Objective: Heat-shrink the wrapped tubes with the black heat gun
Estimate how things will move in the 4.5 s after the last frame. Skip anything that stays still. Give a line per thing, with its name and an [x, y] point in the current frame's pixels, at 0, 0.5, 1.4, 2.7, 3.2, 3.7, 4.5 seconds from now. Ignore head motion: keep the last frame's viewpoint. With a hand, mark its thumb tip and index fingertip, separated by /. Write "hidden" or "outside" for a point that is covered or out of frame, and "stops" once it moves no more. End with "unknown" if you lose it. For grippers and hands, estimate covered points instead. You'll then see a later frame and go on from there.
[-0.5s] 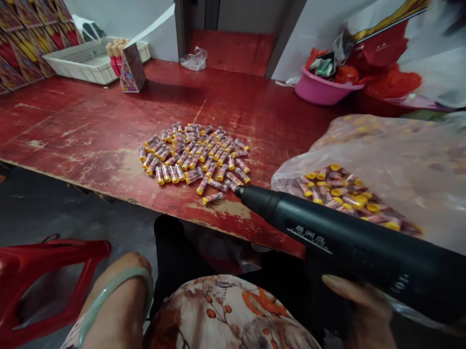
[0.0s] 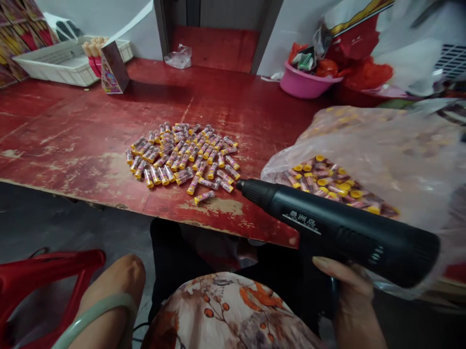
black heat gun: hidden [357, 227] [352, 223] [365, 224] [374, 227] outside outside

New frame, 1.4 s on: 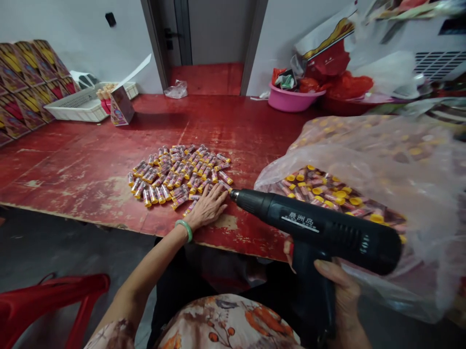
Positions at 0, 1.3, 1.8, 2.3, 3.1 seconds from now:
black heat gun: [319, 233] [334, 233] [351, 236] outside hidden
left hand: [227, 206]/[228, 193] [326, 310]/[316, 298] outside/[345, 307] outside [415, 311]/[428, 292]
right hand: [311, 257]/[308, 233] [351, 263]/[329, 247] unknown

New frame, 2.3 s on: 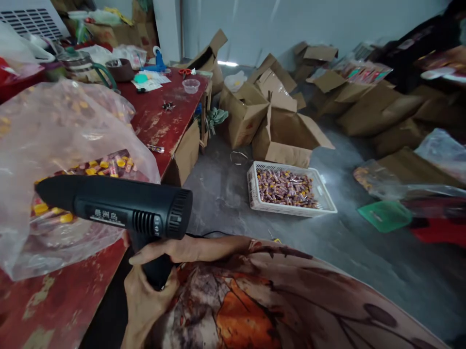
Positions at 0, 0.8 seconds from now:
black heat gun: [127, 208] [238, 163]
left hand: [170, 265]/[156, 261] [150, 223]/[142, 209]

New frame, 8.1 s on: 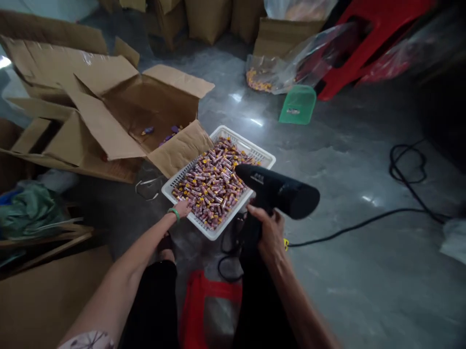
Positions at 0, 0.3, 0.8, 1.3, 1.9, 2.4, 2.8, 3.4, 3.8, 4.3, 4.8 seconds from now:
black heat gun: [274, 192] [257, 185] [257, 179] [247, 183] [227, 181] [217, 197] [223, 237] [291, 213] [214, 245] [231, 293] [216, 321]
left hand: [190, 205]/[189, 205] [196, 169]/[193, 170] [219, 202]/[216, 195] [211, 193]/[209, 188] [141, 281]/[144, 270] [110, 298]/[115, 291] [99, 309]/[107, 304] [104, 306]/[110, 302] [108, 302]/[113, 298] [111, 302]/[115, 297] [112, 302]/[115, 297]
right hand: [248, 204]/[256, 201] [239, 193]/[245, 194] [242, 191]/[249, 190] [231, 197]/[237, 195] [219, 195]/[225, 188] [213, 224]/[219, 211] [212, 259]/[219, 254] [255, 230]/[280, 225] [213, 291]/[220, 258] [229, 340]/[235, 305] outside/[221, 337]

